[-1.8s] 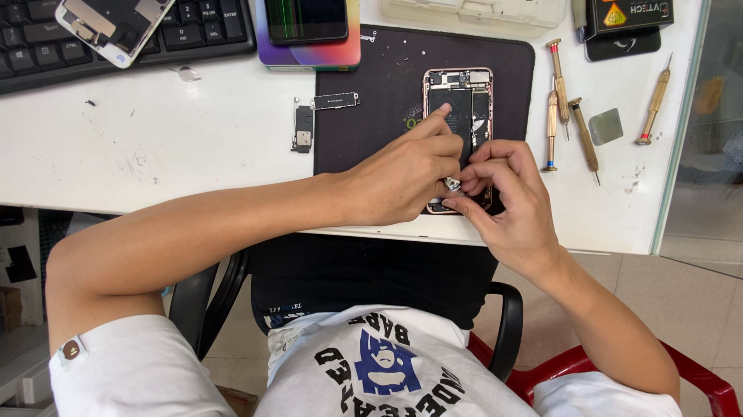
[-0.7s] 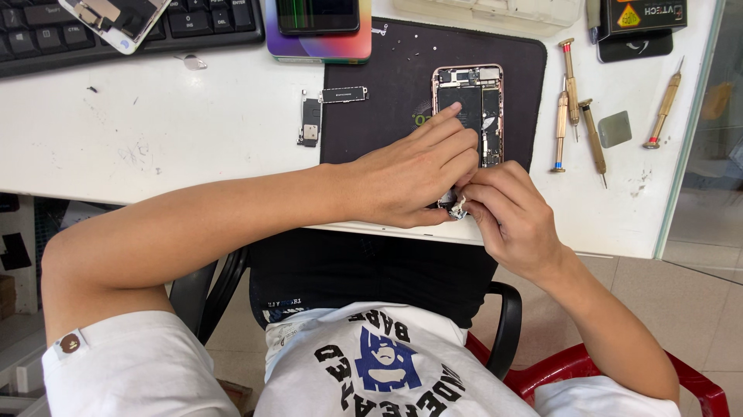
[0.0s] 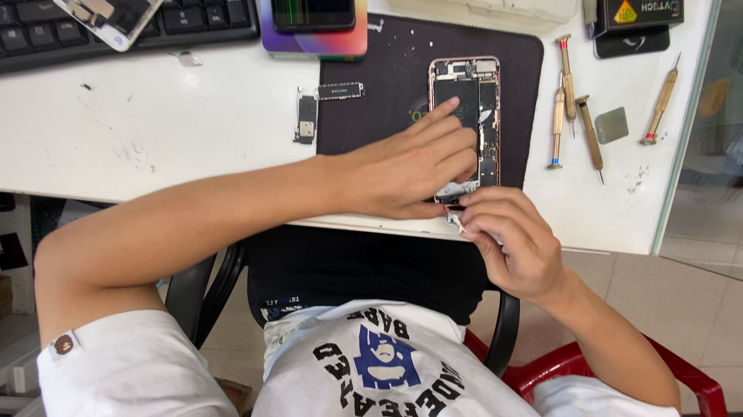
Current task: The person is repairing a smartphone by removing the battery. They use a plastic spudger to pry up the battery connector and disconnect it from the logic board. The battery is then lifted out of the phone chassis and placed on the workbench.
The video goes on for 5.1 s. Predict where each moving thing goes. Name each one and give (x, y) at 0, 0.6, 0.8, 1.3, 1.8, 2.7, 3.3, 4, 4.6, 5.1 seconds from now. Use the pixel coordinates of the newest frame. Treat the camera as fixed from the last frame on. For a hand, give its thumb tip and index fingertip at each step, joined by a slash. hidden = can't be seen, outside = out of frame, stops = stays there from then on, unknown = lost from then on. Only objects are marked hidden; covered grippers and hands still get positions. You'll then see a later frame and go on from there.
opened rose-gold phone chassis: (464, 131) (477, 150) (472, 166) (476, 176) (478, 218) (648, 98) stops
black phone battery: (456, 119) (473, 152) (469, 168) (478, 175) (484, 212) (643, 79) stops
crumpled adhesive strip: (457, 219) (583, 208) (591, 212) (576, 182) (604, 140) (668, 43) stops
left hand: (440, 218)/(460, 175) (433, 226)/(458, 201) (444, 248)/(440, 216) (478, 244)/(483, 172) (418, 261)/(485, 182) (507, 310)/(552, 285) (601, 311)/(644, 303) (637, 317)/(689, 325) (533, 391)/(561, 382) (532, 299)/(559, 287)
right hand: (462, 229)/(471, 225) (578, 217)/(596, 222) (594, 227)/(630, 209) (593, 208)/(594, 193) (576, 217)/(590, 198) (704, 329)/(706, 328) (577, 246)/(581, 240) (457, 246)/(458, 244) (440, 236)/(445, 226) (446, 194)/(452, 176)

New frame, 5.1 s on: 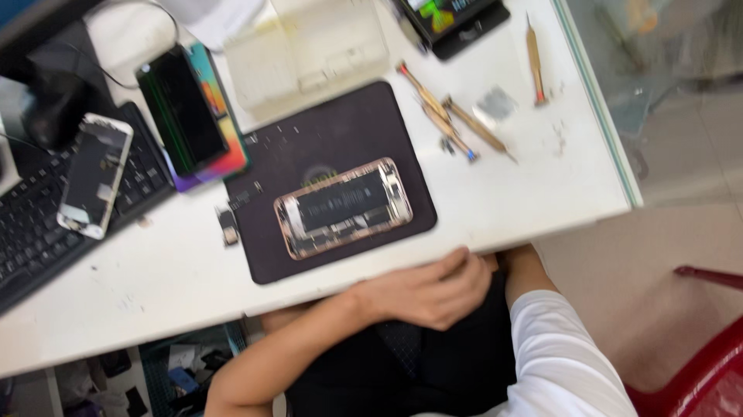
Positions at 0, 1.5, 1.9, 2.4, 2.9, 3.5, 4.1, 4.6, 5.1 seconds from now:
left hand: (464, 281)/(480, 262) (450, 215)/(454, 203) (462, 229)/(471, 216) (520, 251)/(541, 233) (566, 292)/(594, 274) (535, 323)/(569, 294) (422, 314)/(434, 288) (406, 294)/(414, 268) (457, 264)/(485, 242)
right hand: (480, 214)/(479, 195) (504, 216)/(507, 194) (530, 192)/(542, 172) (597, 171)/(607, 157) (704, 170)/(709, 159) (641, 258)/(648, 229) (583, 244)/(589, 210) (497, 157)/(501, 120) (561, 270)/(570, 237)

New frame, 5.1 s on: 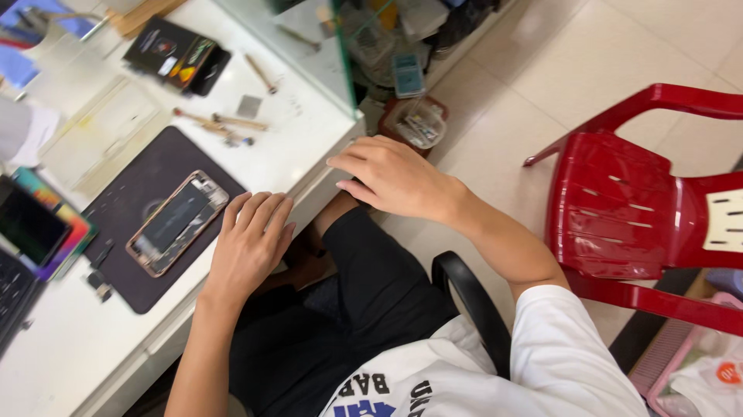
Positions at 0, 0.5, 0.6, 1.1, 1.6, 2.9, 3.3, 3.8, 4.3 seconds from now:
left hand: (290, 225)/(289, 198) (316, 178)/(319, 148) (307, 167)/(306, 133) (301, 161)/(299, 129) (411, 234)/(408, 202) (337, 266)/(322, 243) (321, 279)/(305, 267) (322, 270)/(310, 252) (369, 242)/(361, 214)
right hand: (343, 186)/(334, 162) (461, 166)/(460, 146) (476, 158)/(476, 141) (496, 174)/(498, 161) (514, 174)/(516, 159) (366, 175)/(365, 165) (329, 157)/(325, 146) (357, 153)/(356, 141) (435, 114)/(440, 110)

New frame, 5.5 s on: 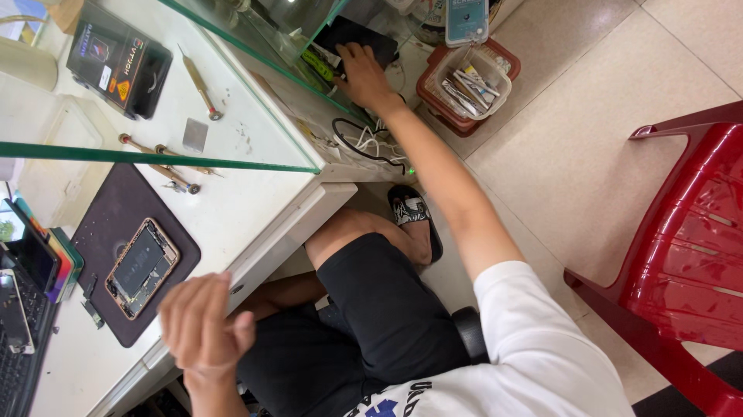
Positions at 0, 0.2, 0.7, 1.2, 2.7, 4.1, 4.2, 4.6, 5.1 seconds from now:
opened rose-gold phone chassis: (143, 268) (143, 268) (143, 268) (143, 268) (176, 315) (159, 290) stops
black phone battery: (137, 263) (137, 263) (137, 263) (137, 263) (170, 310) (156, 285) stops
thin square metal pry card: (195, 134) (195, 134) (195, 134) (195, 134) (195, 134) (187, 181) (193, 184) hidden hidden
left hand: (250, 307)/(227, 274) (177, 300)/(167, 272) (158, 286)/(149, 259) (171, 288)/(166, 264) (202, 337)/(154, 299) (172, 319)/(151, 297) (173, 319)/(151, 297) (167, 323)/(142, 300) (168, 319)/(143, 301)
right hand: (335, 80)/(337, 41) (340, 82)/(340, 45) (343, 59)/(347, 43) (331, 85)/(329, 52) (211, 198)/(176, 194) (173, 198)/(169, 181) (170, 209)/(162, 182) (296, 259)/(278, 265) (502, 68)/(502, 60)

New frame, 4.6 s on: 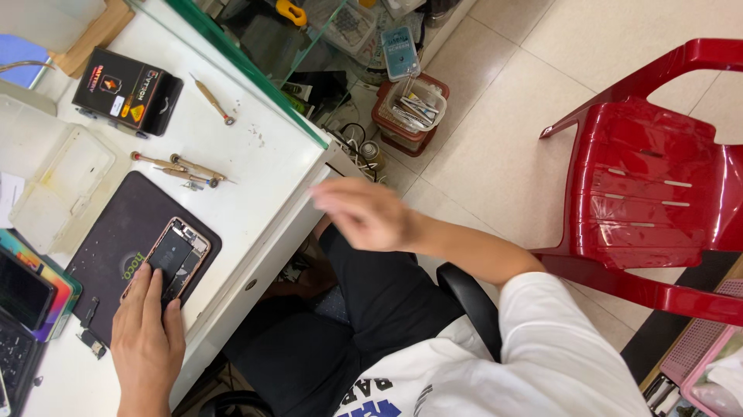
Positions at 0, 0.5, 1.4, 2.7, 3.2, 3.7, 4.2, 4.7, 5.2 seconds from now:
opened rose-gold phone chassis: (167, 268) (167, 268) (182, 260) (160, 299) (162, 296) (164, 298) (154, 300) (154, 303) (167, 298)
black phone battery: (165, 261) (166, 261) (178, 253) (145, 300) stops
thin square metal pry card: hidden hidden hidden (108, 309) (107, 304) (105, 307) (104, 298) (100, 302) (123, 294)
left hand: (174, 301)/(153, 273) (175, 298)/(153, 276) (192, 291)/(164, 268) (193, 323)/(150, 300) (193, 322)/(158, 300) (196, 323)/(161, 301) (193, 328)/(137, 298) (194, 328)/(135, 298) (200, 326)/(155, 297)
right hand: (326, 205)/(321, 191) (468, 99)/(468, 94) (451, 106)/(444, 99) (152, 274)/(143, 271) (162, 279)/(155, 275) (167, 278)/(160, 275) (165, 274)/(162, 265) (170, 280)/(167, 264) (193, 271)/(193, 239)

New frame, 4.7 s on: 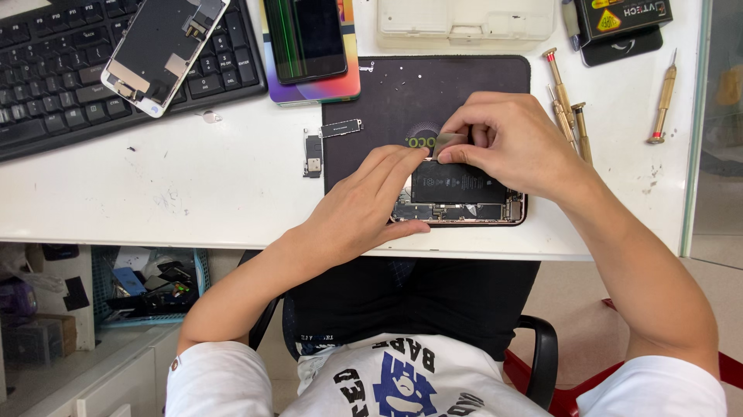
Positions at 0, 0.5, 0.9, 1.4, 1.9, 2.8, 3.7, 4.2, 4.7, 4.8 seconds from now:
opened rose-gold phone chassis: (457, 191) (454, 191) (454, 190) (455, 184) (456, 186) (456, 191) (450, 192) (448, 190) (440, 191) (440, 190)
thin square metal pry card: (449, 145) (443, 146) (440, 146) (422, 122) stops
left hand: (428, 233)/(423, 148) (421, 229)/(420, 159) (423, 227)/(416, 158) (425, 221)/(421, 154) (422, 221)/(424, 143) (423, 226)/(428, 141) (431, 203)/(416, 167) (434, 174)/(411, 163) (431, 173)/(421, 163) (434, 171)/(423, 163)
right hand: (440, 157)/(446, 135) (440, 160)/(477, 137) (441, 157)/(471, 141) (449, 186)/(450, 139) (455, 173)/(449, 161) (455, 168)/(452, 168) (454, 192)/(448, 162) (448, 188)/(438, 153) (441, 214)/(438, 160) (442, 214)/(435, 162)

